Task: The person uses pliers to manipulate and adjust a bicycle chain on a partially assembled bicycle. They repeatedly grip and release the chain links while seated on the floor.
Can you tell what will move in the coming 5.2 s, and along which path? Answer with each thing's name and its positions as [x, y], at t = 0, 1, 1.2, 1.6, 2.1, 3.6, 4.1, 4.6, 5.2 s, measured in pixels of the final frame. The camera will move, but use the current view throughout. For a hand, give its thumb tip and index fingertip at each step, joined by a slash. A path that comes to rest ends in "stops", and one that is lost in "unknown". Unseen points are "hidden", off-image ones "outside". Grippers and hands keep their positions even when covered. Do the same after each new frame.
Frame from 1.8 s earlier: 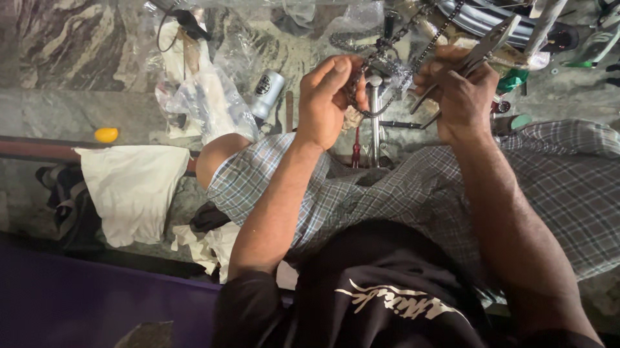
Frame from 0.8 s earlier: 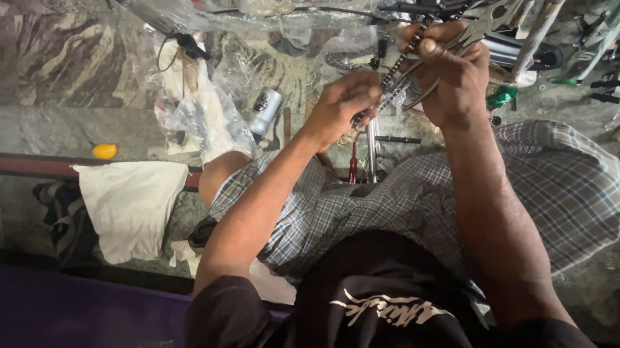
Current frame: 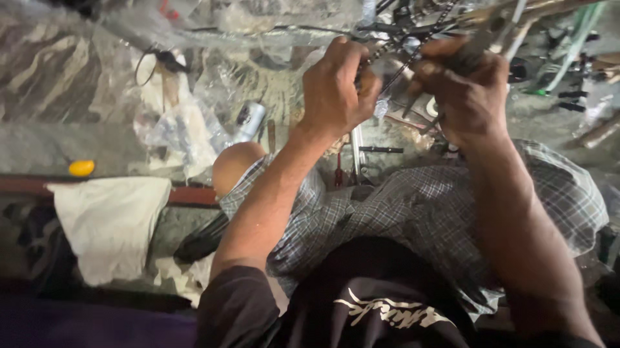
metal pliers: [467, 56] [460, 68] [458, 80] [441, 75] [425, 73] [427, 66] [402, 144] [396, 98] [402, 93]
black bicycle chain: [389, 48] [383, 69] [390, 67] [382, 60] [380, 63] [373, 48] [377, 29] [384, 26] [386, 26]
left hand: [365, 67]/[361, 59] [336, 56]/[374, 64] [357, 72]/[379, 59] [355, 70]/[373, 55] [364, 68]/[375, 55] [359, 50]/[353, 34] [346, 46]/[352, 23] [358, 48]/[365, 21] [364, 54]/[370, 25]
right hand: [422, 65]/[422, 56] [412, 76]/[413, 72] [409, 74]/[413, 73] [398, 68]/[399, 68] [392, 63]/[395, 63] [394, 74]/[389, 58] [387, 161]/[379, 150] [412, 168]/[387, 116] [432, 159]/[402, 105]

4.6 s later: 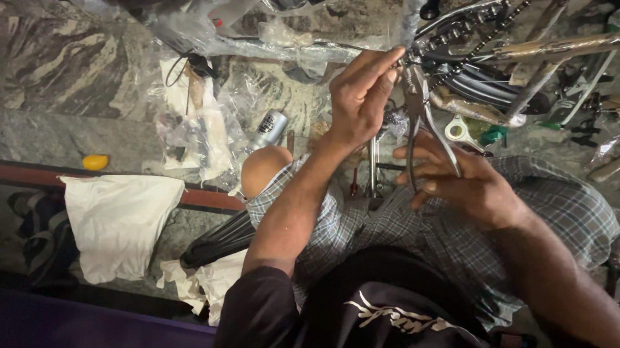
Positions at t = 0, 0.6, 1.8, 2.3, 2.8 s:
metal pliers: [422, 118] [427, 115] [427, 119] [423, 117] [483, 81]
black bicycle chain: [418, 52] [419, 53] [423, 64] [422, 58] [430, 57]
left hand: [392, 70]/[401, 47] [397, 76]/[405, 51] [398, 82]/[408, 63] [391, 76]/[405, 56] [394, 105]/[409, 58]
right hand: [434, 185]/[412, 134] [453, 178]/[427, 125] [447, 180]/[418, 163] [444, 178]/[426, 136] [466, 167]/[454, 85]

